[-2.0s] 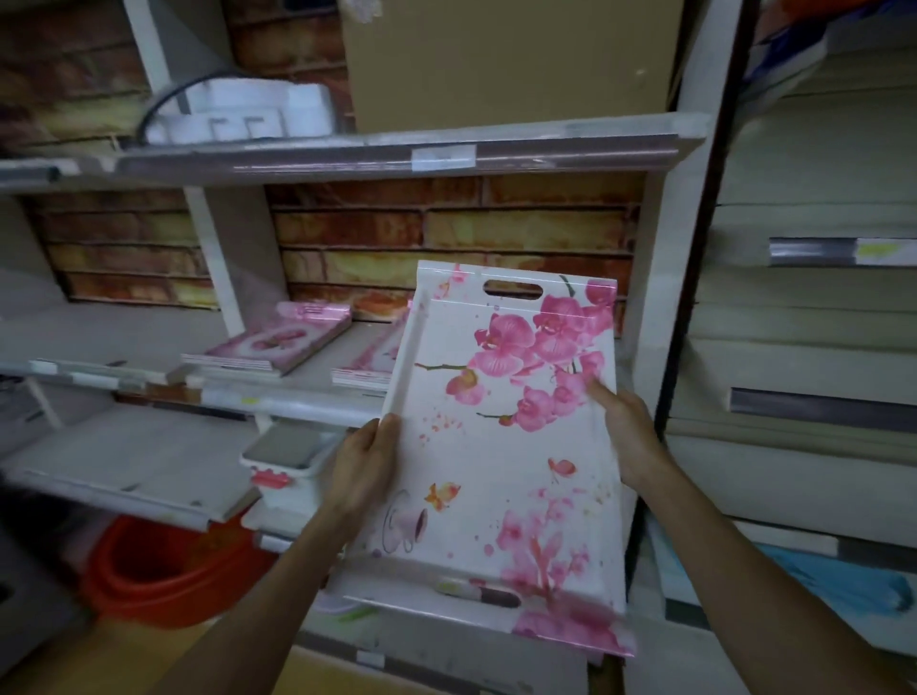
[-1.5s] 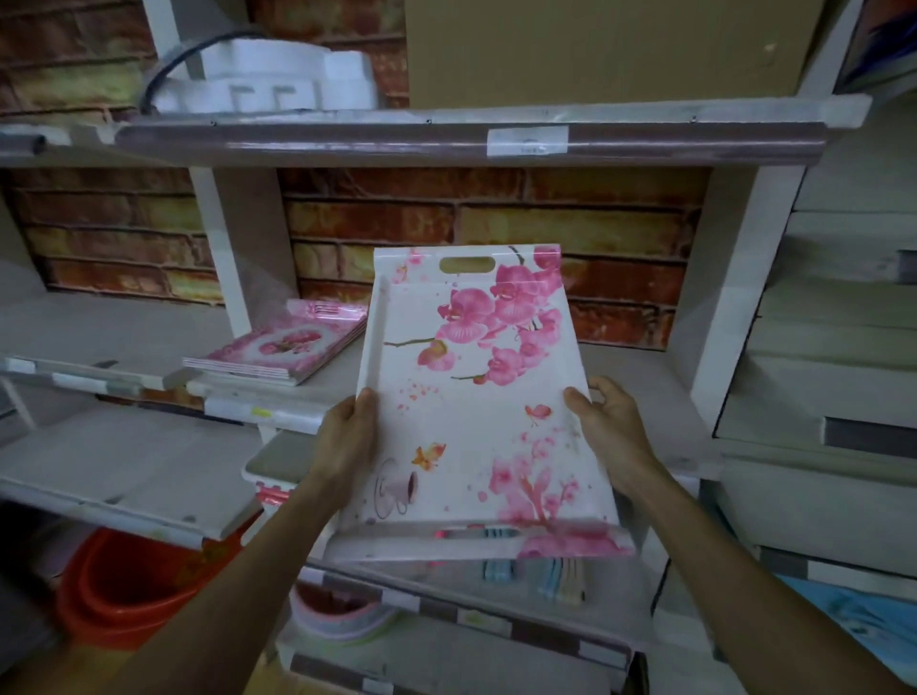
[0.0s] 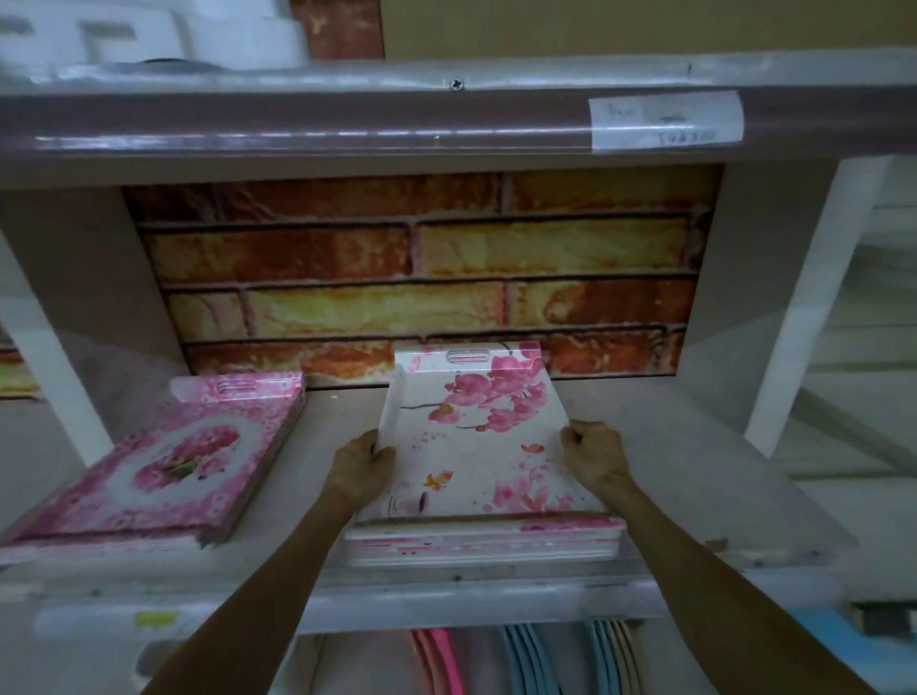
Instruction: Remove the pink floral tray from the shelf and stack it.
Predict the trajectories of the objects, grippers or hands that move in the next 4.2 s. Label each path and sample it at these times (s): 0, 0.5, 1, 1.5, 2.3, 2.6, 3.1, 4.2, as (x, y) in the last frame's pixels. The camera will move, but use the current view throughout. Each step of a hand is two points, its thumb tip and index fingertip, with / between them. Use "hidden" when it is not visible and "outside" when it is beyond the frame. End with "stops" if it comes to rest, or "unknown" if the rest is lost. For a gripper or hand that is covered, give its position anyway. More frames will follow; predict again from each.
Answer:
stack of pink peony trays: (179, 461) (179, 461) (179, 461) (185, 460) (195, 442) (201, 438) (261, 405) (473, 402)
left hand: (389, 447)/(388, 438) (388, 445)/(386, 436) (297, 421)/(314, 405) (204, 530)/(208, 503) (162, 492)/(174, 475) (156, 490)/(172, 464) (84, 418)/(111, 412) (378, 369)/(371, 410)
right hand: (572, 431)/(567, 455) (563, 430)/(567, 445) (467, 379)/(462, 372) (313, 373)/(311, 378) (234, 411)/(245, 448) (218, 435)/(213, 439) (247, 389)/(238, 383) (540, 389)/(546, 401)

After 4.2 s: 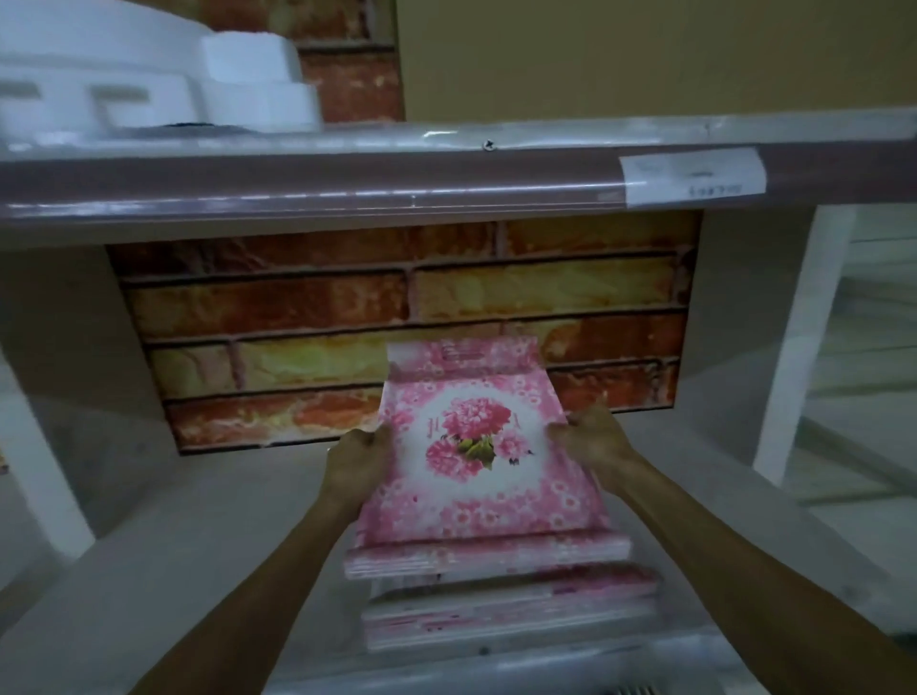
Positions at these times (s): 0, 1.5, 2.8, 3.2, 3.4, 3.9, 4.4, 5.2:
white tray with pink orchids: (516, 588) (516, 588) (496, 561) (511, 636) hidden hidden hidden hidden
stack of white orchid trays: (512, 620) (512, 620) (498, 589) (511, 652) outside outside outside hidden
stack of pink peony trays: (477, 447) (488, 485) (481, 468) (477, 490) (461, 504) (286, 607) outside outside
left hand: (384, 421)/(380, 465) (409, 472)/(390, 484) (400, 435)/(413, 444) (387, 462)/(399, 488) (359, 480)/(376, 497) outside/(79, 689) unknown
right hand: (554, 433)/(564, 446) (572, 459)/(571, 470) (554, 423)/(540, 444) (549, 439)/(542, 460) (543, 444)/(531, 465) (398, 500)/(384, 524) outside outside

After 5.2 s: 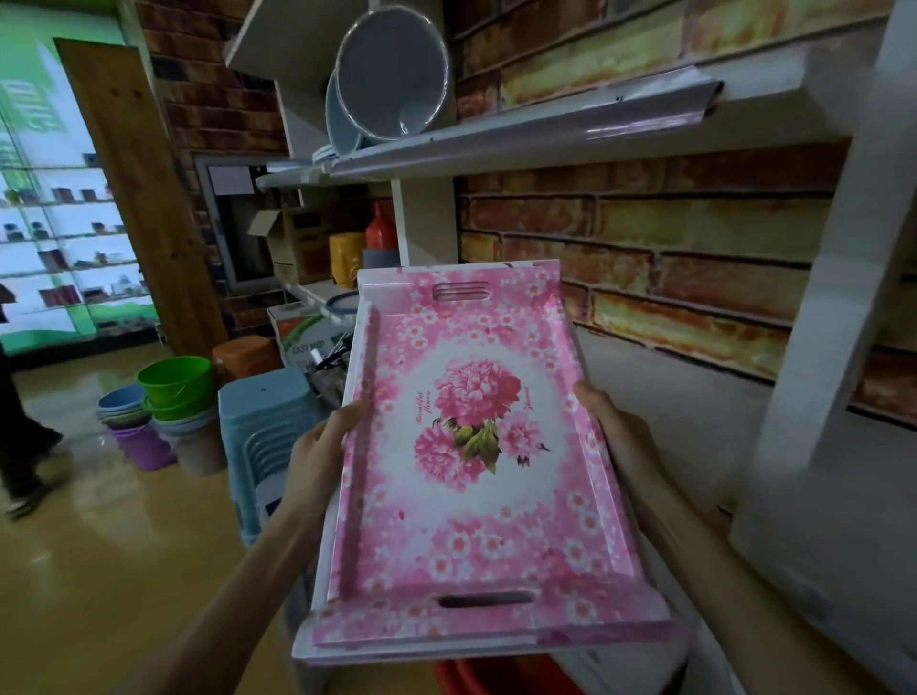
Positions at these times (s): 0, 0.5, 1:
stack of white orchid trays: (480, 651) (514, 496) hidden
stack of pink peony trays: (476, 444) (534, 369) (609, 365)
left hand: (364, 404)/(383, 424) (460, 331)/(473, 349) (555, 319)/(558, 345)
right hand: (575, 385)/(560, 404) (613, 334)/(607, 347) (681, 354)/(674, 371)

